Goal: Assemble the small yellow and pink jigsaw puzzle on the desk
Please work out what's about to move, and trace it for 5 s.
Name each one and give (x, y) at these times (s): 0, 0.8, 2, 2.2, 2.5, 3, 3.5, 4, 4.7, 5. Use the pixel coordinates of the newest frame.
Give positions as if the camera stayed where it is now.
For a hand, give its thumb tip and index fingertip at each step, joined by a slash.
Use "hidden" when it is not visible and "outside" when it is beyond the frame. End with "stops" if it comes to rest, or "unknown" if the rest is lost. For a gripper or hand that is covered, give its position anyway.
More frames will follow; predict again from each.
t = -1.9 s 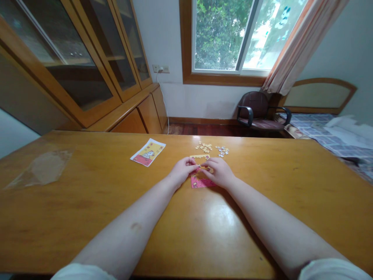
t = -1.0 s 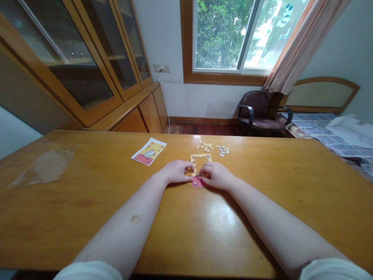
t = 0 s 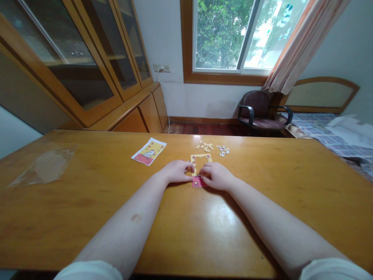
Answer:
pink puzzle piece: hidden (186, 163) (185, 161) (185, 160) (194, 163) (201, 168) (200, 168) (200, 169) (198, 177) (198, 176)
left hand: (196, 180)/(194, 174) (180, 157)/(180, 156) (185, 161)/(184, 163) (185, 159)/(184, 161) (193, 164)/(193, 164) (199, 171)/(198, 171) (197, 173)/(198, 167) (198, 172)/(198, 168) (196, 181)/(194, 176) (196, 182)/(194, 176)
right hand: (203, 178)/(199, 177) (211, 164)/(209, 164) (207, 166)/(205, 164) (207, 165)/(206, 164) (203, 166)/(202, 165) (200, 170)/(201, 173) (201, 171)/(202, 170) (201, 172)/(201, 169) (203, 177)/(203, 176) (204, 178)/(203, 177)

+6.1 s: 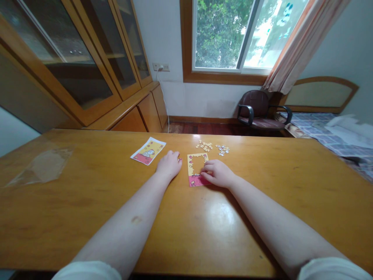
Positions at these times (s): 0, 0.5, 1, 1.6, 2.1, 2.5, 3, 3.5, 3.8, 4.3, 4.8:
pink puzzle piece: (180, 159) (181, 159) (182, 160) (198, 165) (202, 170) (203, 174) (203, 175) (203, 175) (204, 175) (204, 175) hidden
left hand: (181, 158)/(179, 156) (181, 159)/(180, 157) (184, 160)/(184, 159) (195, 166)/(200, 159) (198, 168)/(201, 162) (201, 180)/(201, 178) (201, 180)/(201, 178) (200, 181)/(200, 178) (200, 181)/(201, 178) (200, 180)/(202, 178) (199, 177)/(200, 176)
right hand: (202, 174)/(202, 176) (202, 171)/(204, 174) (203, 170)/(204, 173) (201, 172)/(201, 169) (204, 172)/(204, 171) (208, 176)/(206, 174) (209, 177)/(206, 174) (209, 177)/(206, 179) (208, 175)/(207, 178) (209, 163)/(207, 160) (216, 153)/(220, 143)

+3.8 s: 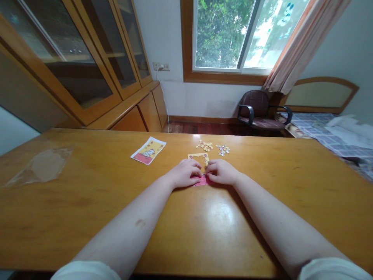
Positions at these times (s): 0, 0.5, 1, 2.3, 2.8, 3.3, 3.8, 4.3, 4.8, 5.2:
bunch of white puzzle pieces: (223, 149) (223, 149) (221, 149) (217, 166) stops
left hand: (201, 181)/(202, 178) (201, 180)/(202, 178) (200, 177)/(200, 177) (193, 166)/(196, 160) (192, 163)/(195, 159) stops
right hand: (209, 175)/(207, 178) (209, 163)/(208, 160) (216, 153)/(220, 143) (221, 158)/(217, 153) (229, 156)/(223, 155) (228, 153)/(224, 158) (217, 162)/(215, 163) (222, 159)/(220, 160) (232, 155)/(228, 158) (228, 157)/(226, 158)

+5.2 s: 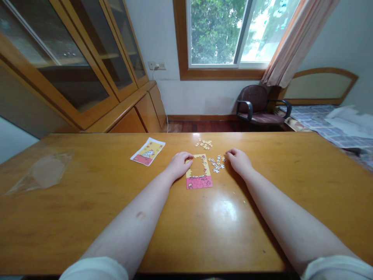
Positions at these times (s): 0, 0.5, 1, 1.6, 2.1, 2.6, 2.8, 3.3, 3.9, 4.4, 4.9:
right hand: (228, 154)/(226, 155) (227, 155)/(226, 155) (225, 159)/(220, 160) (224, 158)/(221, 158) (217, 166)/(216, 166) (217, 165)/(215, 165) (216, 165)/(216, 166) (217, 166)/(216, 167) (219, 166)/(214, 165) (216, 167)/(216, 166) (210, 165)/(209, 163)

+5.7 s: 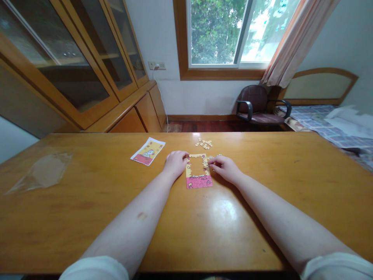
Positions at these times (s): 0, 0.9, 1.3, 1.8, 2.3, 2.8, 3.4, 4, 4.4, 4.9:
white puzzle piece: (209, 163) (209, 163) (208, 163) (208, 163) (207, 166) (204, 168) (199, 173) stops
left hand: (186, 158)/(189, 156) (188, 159)/(191, 157) (189, 158)/(192, 155) (203, 170)/(206, 163) (204, 171)/(207, 165) (202, 171)/(201, 169) (196, 175)/(195, 172) (197, 176)/(195, 173) (195, 174)/(196, 173) (193, 173)/(196, 173)
right hand: (210, 166)/(207, 164) (210, 166)/(207, 165) (210, 166)/(207, 165) (208, 164)/(210, 163) (206, 167)/(209, 166) (207, 168)/(207, 168) (207, 171)/(205, 173) (205, 178)/(201, 178) stops

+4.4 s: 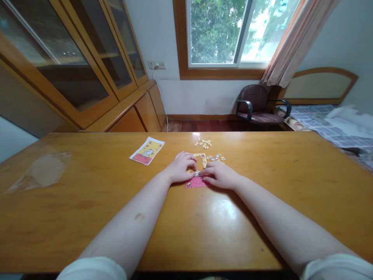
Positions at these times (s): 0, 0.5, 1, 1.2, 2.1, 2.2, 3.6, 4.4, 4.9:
left hand: (195, 174)/(195, 172) (192, 173)/(195, 172) (192, 172)/(195, 173) (192, 172)/(195, 175) (197, 185)/(202, 171) (197, 185)/(201, 172) (192, 158)/(193, 159) stops
right hand: (204, 179)/(199, 176) (204, 180)/(199, 177) (204, 180)/(200, 177) (204, 180)/(200, 177) (218, 155)/(217, 158) (218, 155)/(217, 158) (213, 160)/(210, 156) (213, 161)/(213, 161) (213, 161)/(214, 162)

